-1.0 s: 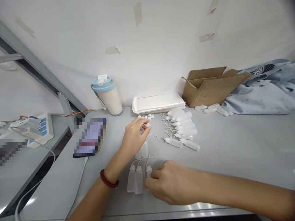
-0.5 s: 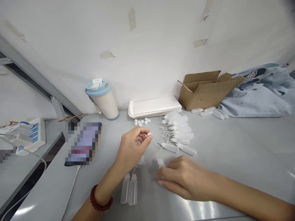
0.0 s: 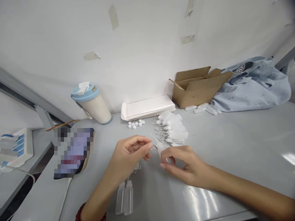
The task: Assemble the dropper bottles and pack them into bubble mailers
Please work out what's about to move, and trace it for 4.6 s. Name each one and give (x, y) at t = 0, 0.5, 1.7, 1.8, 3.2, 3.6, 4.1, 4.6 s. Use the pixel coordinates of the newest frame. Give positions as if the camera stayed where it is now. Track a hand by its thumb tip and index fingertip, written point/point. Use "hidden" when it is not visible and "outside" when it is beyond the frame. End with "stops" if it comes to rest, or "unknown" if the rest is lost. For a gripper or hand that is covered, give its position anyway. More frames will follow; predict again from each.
translucent dropper bottle: (167, 160) (165, 156) (167, 151) (167, 151) (162, 148) (164, 151) (164, 149) (166, 152)
small white cap: (152, 147) (155, 149) (154, 148) (155, 148) (154, 151) (157, 151) (158, 151) (160, 153)
left hand: (152, 144)/(151, 144) (155, 148)/(156, 148) (157, 150)/(163, 148) (157, 151)/(163, 148) (162, 153)/(160, 164) (157, 145)/(159, 165) (157, 149)/(153, 168) (161, 157)/(157, 167)
right hand: (163, 166)/(164, 169) (171, 160)/(172, 162) (167, 145)/(169, 147) (167, 145)/(169, 147) (167, 147)/(162, 150) (170, 152)/(162, 149) (166, 145)/(162, 151) (165, 143)/(173, 158)

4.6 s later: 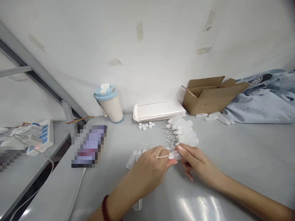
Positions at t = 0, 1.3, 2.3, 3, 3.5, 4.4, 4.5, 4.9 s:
translucent dropper bottle: (178, 155) (178, 154) (179, 157) (177, 150) (174, 157) (172, 155) (172, 155) hidden
small white cap: (171, 156) (171, 154) (173, 158) (169, 147) (168, 153) hidden hidden hidden
small white cap: hidden hidden hidden hidden (144, 126) (139, 136) (137, 134) (136, 140)
left hand: (173, 159)/(168, 168) (173, 156)/(170, 162) (176, 161)/(172, 163) (144, 131)/(148, 127) (148, 133)/(149, 130) (138, 136)/(143, 136) (136, 135)/(141, 134) (135, 140)/(139, 139)
right hand: (177, 146)/(184, 162) (177, 150)/(175, 160) (176, 147)/(180, 160) (177, 147)/(175, 148) (175, 151)/(171, 155) (171, 159)/(167, 156) (171, 159)/(167, 155) (162, 164)/(155, 159)

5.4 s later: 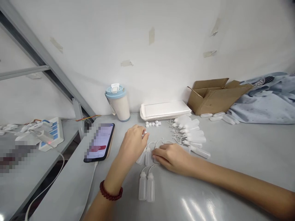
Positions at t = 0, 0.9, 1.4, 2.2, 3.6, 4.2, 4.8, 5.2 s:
translucent dropper bottle: (155, 157) (177, 154) (182, 154) (191, 156) (194, 151) (188, 149) (189, 150) (189, 152)
small white cap: (145, 133) (169, 145) (174, 147) (180, 148) (184, 151) (181, 148) stops
left hand: (145, 133)/(147, 135) (174, 145)/(174, 143) (178, 150)/(178, 146) (183, 147)/(179, 156) (184, 147)/(181, 167) (185, 149)/(178, 167) (180, 144)/(176, 160) (179, 146)/(176, 160)
right hand: (156, 156)/(157, 159) (180, 164)/(178, 167) (183, 151)/(185, 159) (186, 150)/(190, 153) (186, 147)/(189, 150) (185, 150)/(184, 154) (184, 152)/(181, 147) (191, 151)/(182, 148)

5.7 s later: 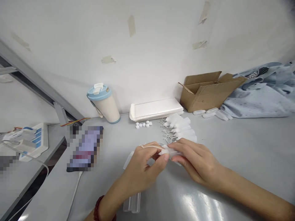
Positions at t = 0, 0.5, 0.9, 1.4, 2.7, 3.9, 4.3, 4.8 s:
translucent dropper bottle: (174, 155) (177, 159) (176, 159) (172, 155) (174, 148) (171, 151) hidden hidden
small white cap: (165, 152) (168, 155) (166, 152) (164, 152) (167, 143) (165, 145) hidden hidden
small white cap: hidden hidden hidden hidden (137, 126) (135, 134) (136, 136) (138, 137)
left hand: (166, 154)/(160, 169) (169, 158)/(159, 170) (166, 154)/(162, 164) (164, 146)/(158, 168) (140, 128)/(140, 124) (140, 133)/(138, 131) (141, 135)/(139, 134) (142, 135)/(141, 134)
right hand: (175, 157)/(168, 150) (173, 145)/(185, 158) (170, 141)/(179, 154) (170, 159)/(166, 151) (174, 150)/(185, 161) (163, 184)/(167, 188) (169, 153)/(169, 157) (162, 180)/(157, 182)

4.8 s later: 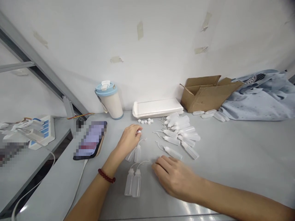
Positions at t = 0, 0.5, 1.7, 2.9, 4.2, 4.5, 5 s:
translucent dropper bottle: (136, 184) (140, 178) (172, 143) (177, 144) (178, 145) (175, 142) (176, 144)
small white cap: (139, 131) (139, 130) (162, 139) (167, 144) (167, 146) (165, 144) (168, 147)
left hand: (143, 130)/(142, 129) (142, 130)/(142, 129) (163, 140)/(166, 138) (167, 139)/(168, 155) (169, 150)/(171, 152) (168, 144)/(167, 155) (169, 149)/(166, 157)
right hand: (160, 169)/(155, 172) (144, 196)/(139, 188) (174, 151)/(177, 154) (173, 139)/(177, 145) (173, 139)/(176, 146) (170, 146)/(170, 146) (172, 137)/(180, 148)

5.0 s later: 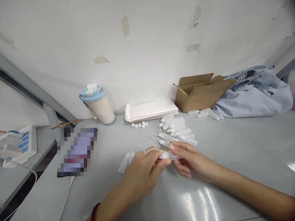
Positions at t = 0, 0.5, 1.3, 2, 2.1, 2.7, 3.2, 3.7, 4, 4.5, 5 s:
translucent dropper bottle: (172, 155) (173, 160) (175, 162) (173, 163) (172, 165) (172, 159) (170, 156) (168, 154) (170, 151) (171, 152) (171, 152)
small white cap: (165, 156) (166, 157) (167, 160) (165, 162) (166, 164) (165, 157) (162, 153) (161, 150) (164, 147) stops
small white cap: hidden hidden hidden hidden hidden hidden hidden hidden hidden (144, 128) (139, 135)
left hand: (165, 159)/(163, 167) (168, 157)/(162, 177) (169, 158)/(166, 183) (168, 164)/(156, 180) (169, 164)/(156, 182) (168, 158)/(162, 162) (158, 145)/(163, 155) (140, 130)/(142, 128) (143, 126)/(144, 125) (144, 129)/(145, 128) (138, 135)/(138, 137)
right hand: (168, 146)/(177, 156) (176, 157)/(167, 158) (174, 167)/(172, 165) (176, 166)/(169, 163) (178, 166)/(170, 167) (169, 150)/(174, 165) (171, 159)/(166, 153) (169, 155)/(166, 154) (169, 152)/(168, 153) (168, 159)/(167, 161) (146, 206)/(140, 194)

